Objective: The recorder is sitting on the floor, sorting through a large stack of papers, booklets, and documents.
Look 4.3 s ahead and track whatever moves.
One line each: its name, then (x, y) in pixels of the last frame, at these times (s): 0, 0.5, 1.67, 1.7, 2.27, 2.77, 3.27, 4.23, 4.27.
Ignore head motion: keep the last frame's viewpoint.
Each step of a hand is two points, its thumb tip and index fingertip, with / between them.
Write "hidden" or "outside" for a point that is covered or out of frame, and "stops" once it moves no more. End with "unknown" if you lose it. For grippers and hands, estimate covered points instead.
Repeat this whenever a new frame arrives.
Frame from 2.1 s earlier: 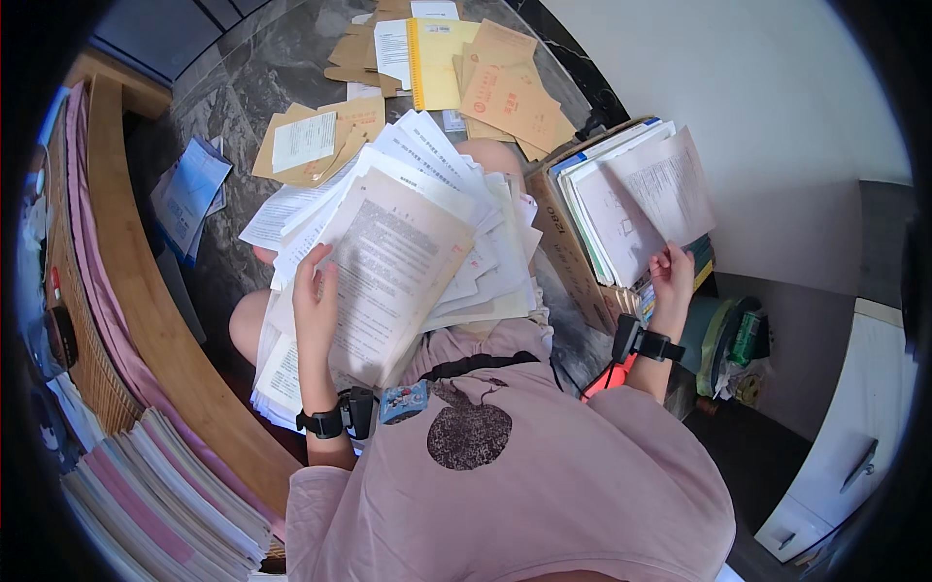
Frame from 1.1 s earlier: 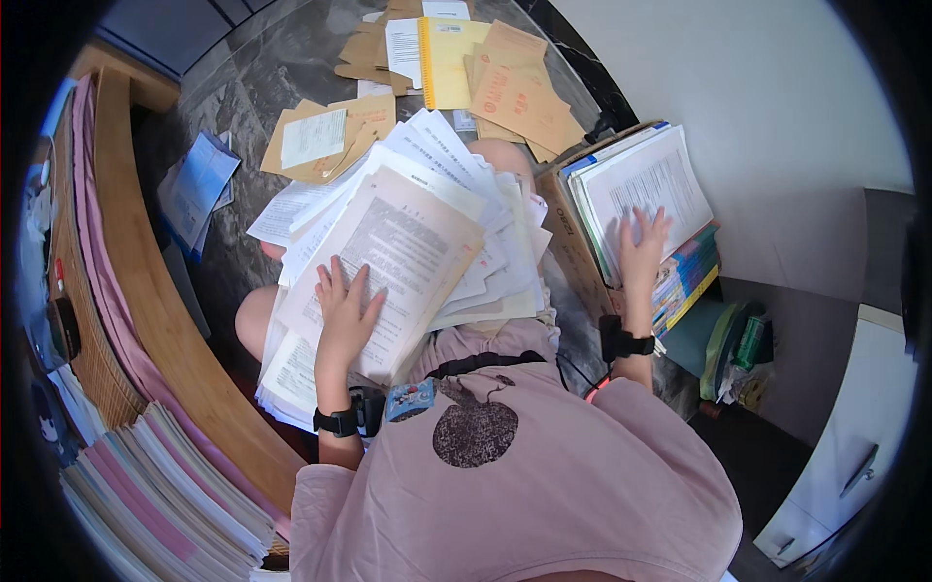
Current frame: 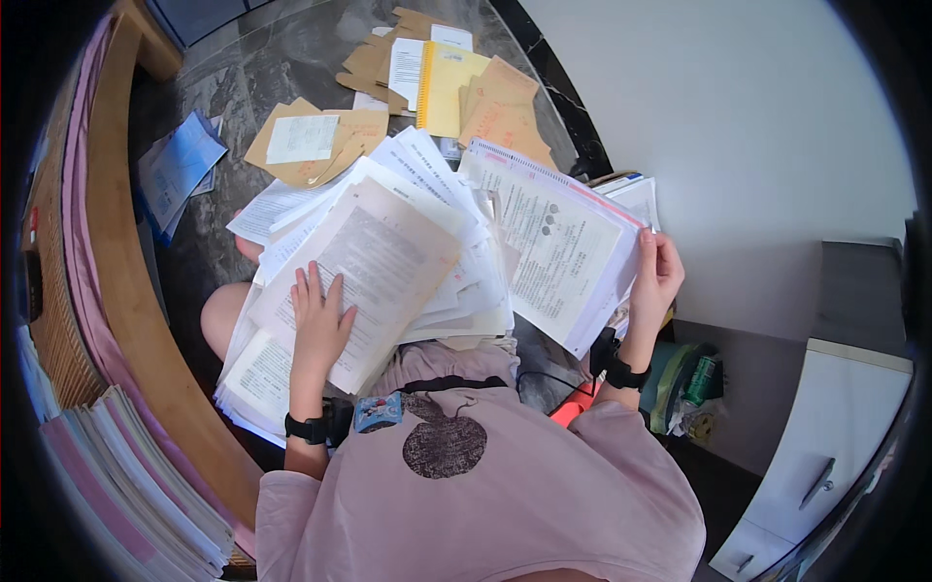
white answer sheet with pink markings: (606, 276) (583, 276) (426, 248) (426, 249) (429, 232) (361, 262) (320, 286) (311, 280) (310, 278)
cream worksheet with diagrams: (546, 244) (543, 209) (360, 253) stops
left hand: (350, 309)/(339, 278) (414, 302)/(401, 242) (372, 285)/(358, 259) (371, 284)/(356, 259) (360, 270)/(354, 254) (243, 235)/(253, 215) (177, 259)/(185, 229) (175, 238)/(185, 212) (175, 237)/(185, 211)
right hand: (648, 232)/(638, 245) (646, 212)/(633, 212) (516, 279)/(516, 284) (515, 280)/(516, 287) (533, 278)/(517, 270) (508, 307)/(490, 302) (482, 331)/(471, 338) (462, 322)/(458, 342) (462, 323)/(459, 343)

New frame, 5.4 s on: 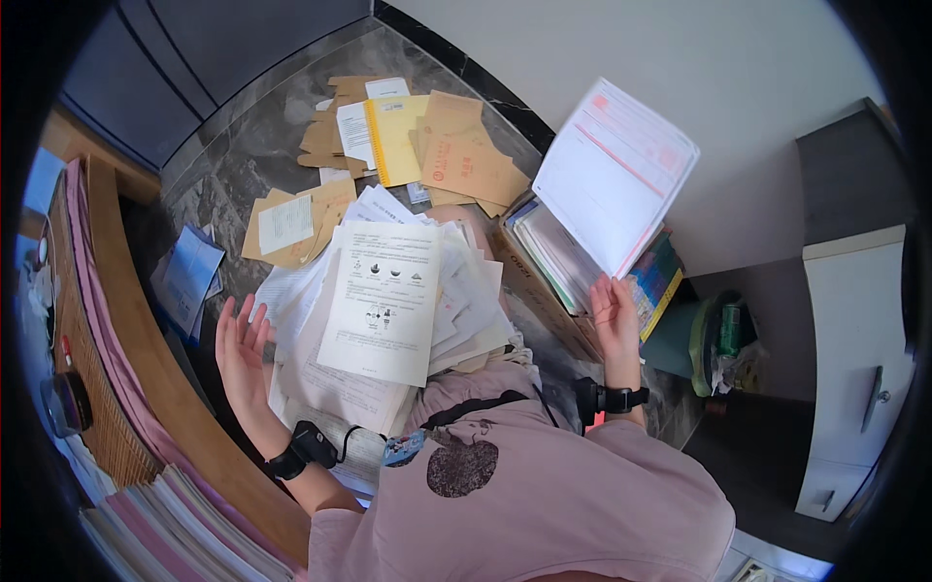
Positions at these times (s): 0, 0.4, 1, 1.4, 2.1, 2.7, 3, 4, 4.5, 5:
white answer sheet with pink markings: (616, 175) (594, 222) (593, 226) (595, 231) (595, 231) (595, 231) (595, 231) hidden hidden hidden
cream worksheet with diagrams: (382, 301) (382, 301) (382, 301) (382, 301) (434, 278) (409, 250) (611, 192) (594, 226) (590, 234) (590, 234)
greyish sheet with dense text: (342, 386) (342, 386) (342, 386) (342, 386) (342, 386) (342, 386) (342, 386) (342, 386) (369, 335) (344, 324)
left hand: (229, 319)/(232, 299) (229, 326)/(226, 309) (236, 330)/(239, 310) (360, 347)/(331, 318) (414, 365)/(393, 331) (370, 329)/(377, 331) (351, 343)/(345, 330) (319, 371)/(300, 350) (312, 367)/(297, 369) (274, 372)/(272, 364)
right hand: (616, 282)/(614, 277) (600, 297)/(595, 291) (550, 296)/(569, 271) (493, 287)/(499, 266) (458, 267)/(460, 256) (485, 272)/(475, 266) (630, 247)/(641, 234) (594, 268)/(614, 243) (426, 304)/(420, 269) (426, 311)/(419, 291)

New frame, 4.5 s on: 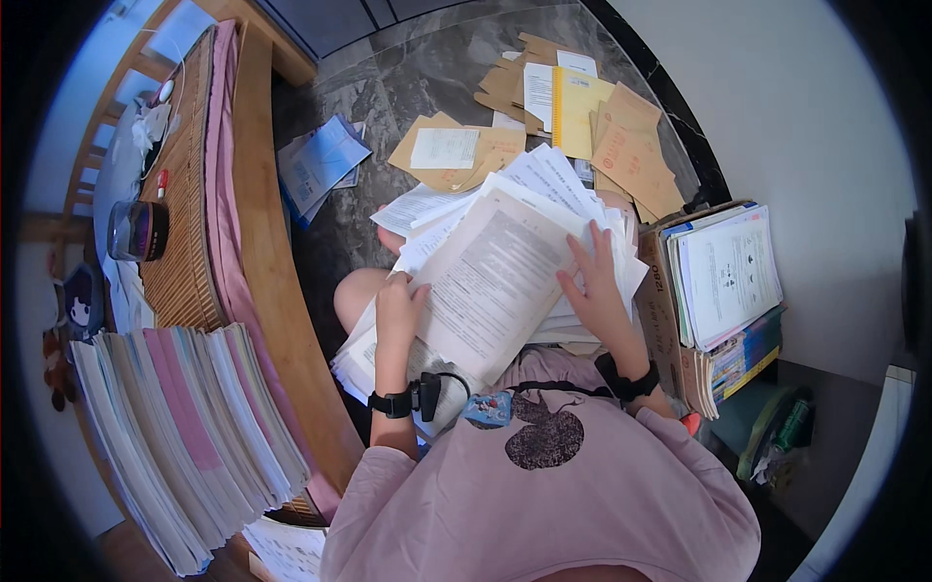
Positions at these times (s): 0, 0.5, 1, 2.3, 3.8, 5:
greyish sheet with dense text: (491, 281) (481, 250) (548, 202) (737, 267) hidden hidden
greyish worksheet with a small dark picture: hidden (531, 284) hidden (472, 271) (725, 271) (730, 269)
left hand: (426, 288)/(409, 284) (396, 275)/(395, 267) (445, 304)/(446, 287) (399, 280)/(390, 288) (437, 301)/(415, 272) (423, 297)/(407, 294)
right hand: (568, 273)/(576, 239) (563, 280)/(563, 259) (583, 238)/(574, 227) (690, 301)/(717, 294) (744, 298)/(771, 306) (718, 258)/(748, 246)

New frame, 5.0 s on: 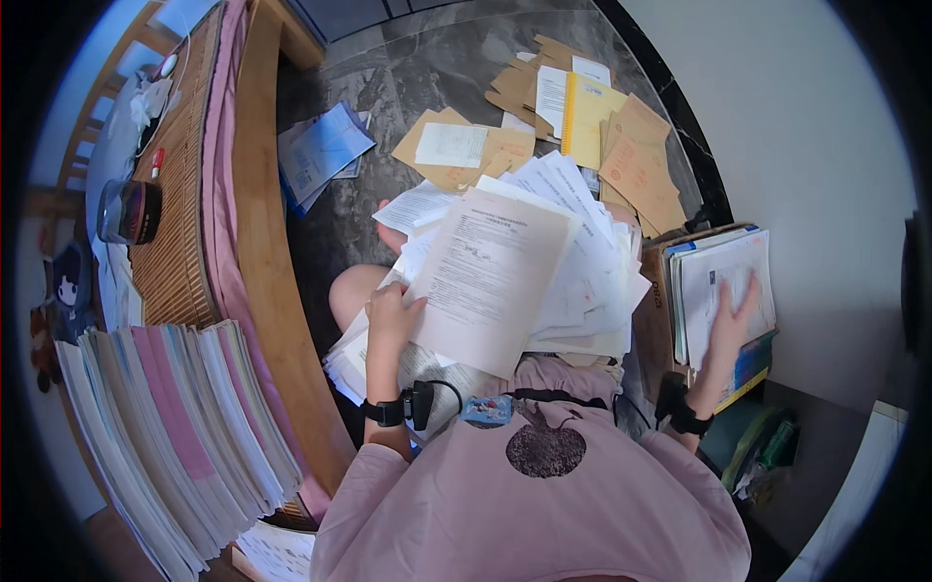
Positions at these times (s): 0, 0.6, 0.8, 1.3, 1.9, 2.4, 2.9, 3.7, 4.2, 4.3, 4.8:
greyish exam paper with bold title: (488, 279) (465, 276) (454, 267) (456, 269) (455, 278) (460, 231) (460, 231) (460, 231) (460, 231) (460, 231) hidden
creased white leaflet with red heading: (451, 145) (451, 145) (451, 152) (453, 155) (435, 158) (432, 232) (493, 274) (494, 273) (480, 300) (482, 294) (495, 279)
left hand: (422, 300)/(405, 296) (422, 302)/(414, 307) (424, 303)/(416, 307) (423, 301)/(414, 304) (421, 288)/(401, 263) (457, 274)/(417, 216) (505, 307)/(492, 239) (481, 313)/(430, 248) (477, 312)/(451, 256) (440, 301)/(436, 261) (414, 299)/(425, 279)
right hand: (720, 282)/(748, 272) (453, 177)/(458, 138) (466, 182)/(471, 144) (470, 180)/(476, 174) (445, 154)/(456, 161) (478, 298)/(492, 296) (515, 336)/(517, 345) (522, 317)/(512, 306) (499, 364)/(504, 338) (520, 341)/(523, 320) (578, 283)/(585, 284)

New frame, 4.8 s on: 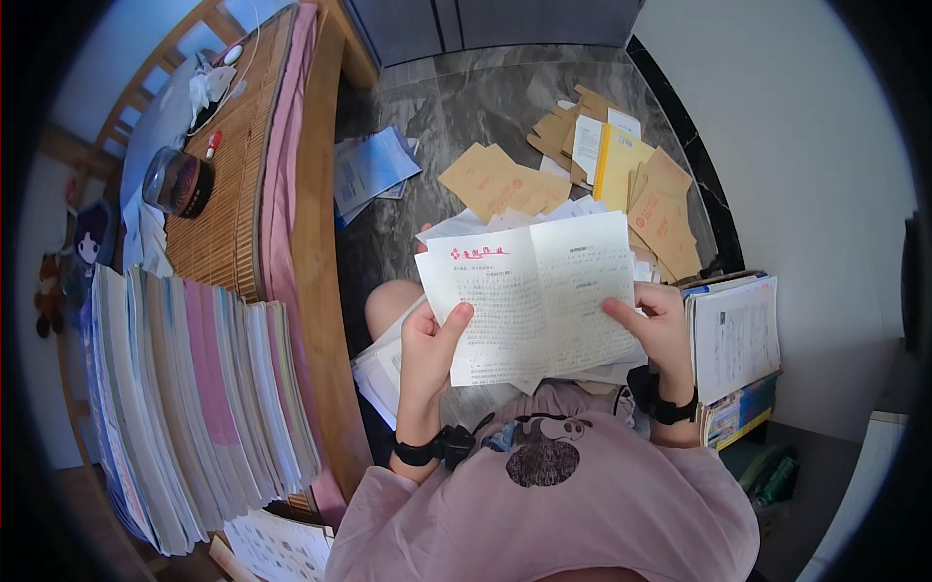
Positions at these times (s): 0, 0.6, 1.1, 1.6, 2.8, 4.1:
greyish exam paper with bold title: hidden hidden hidden hidden (583, 286) (508, 280)
creased white leaflet with red heading: (536, 295) (577, 265) (571, 275) (617, 278) (736, 333) (736, 338)
left hand: (464, 305)/(473, 289) (502, 335)/(507, 328) (525, 297)/(523, 281) (532, 296)/(533, 281) (571, 356)/(575, 325) (454, 305)/(430, 284)
right hand: (608, 305)/(613, 307) (673, 257)/(658, 252) (648, 255)/(643, 243) (657, 292)/(662, 273) (716, 305)/(738, 318) (550, 330)/(551, 327)

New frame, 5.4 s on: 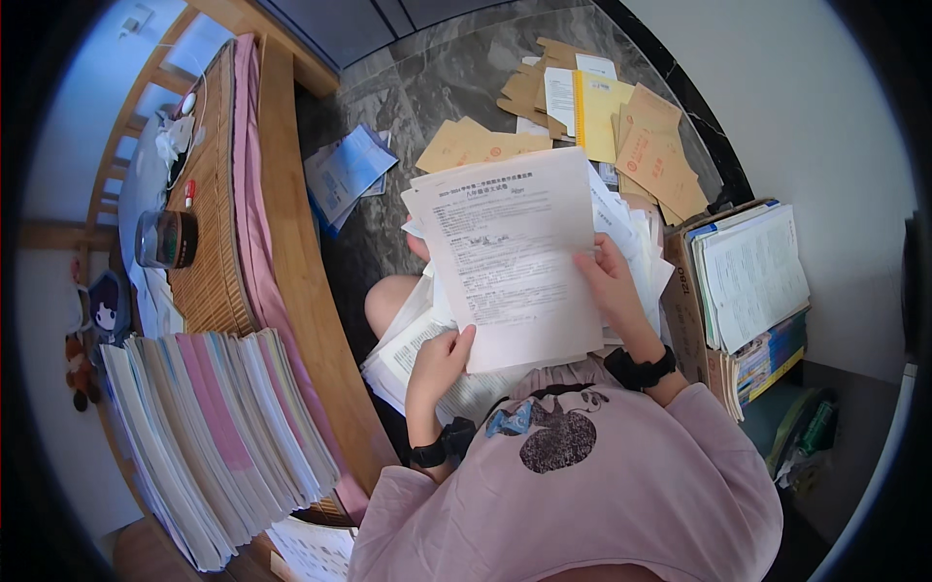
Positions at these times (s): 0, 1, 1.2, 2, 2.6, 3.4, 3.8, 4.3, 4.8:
greyish exam paper with bold title: (513, 259) (665, 208) (763, 237) (757, 275) (754, 272) (754, 272) (754, 272) hidden hidden
greyish exam sheet with barcode: hidden (515, 260) (514, 259) (507, 255) (482, 250) (564, 245) (721, 238) (745, 278) (749, 284)
greyish worksheet with handwritten answers: hidden hidden hidden hidden hidden hidden (589, 267) (561, 270) (559, 266)
left hand: (473, 331)/(466, 354) (484, 299)/(484, 299) (477, 308)/(467, 290) (478, 305)/(444, 282) (441, 296)/(436, 292) (506, 305)/(508, 298) (527, 303)/(535, 304) (501, 304)/(506, 295) (498, 300)/(504, 291)
right hand: (578, 255)/(574, 245) (695, 250)/(703, 232) (774, 276)/(781, 270) (755, 306)/(784, 319) (547, 296)/(565, 253) (632, 247)/(632, 244) (759, 270)/(772, 264) (774, 323)/(794, 313) (776, 328)/(777, 316)

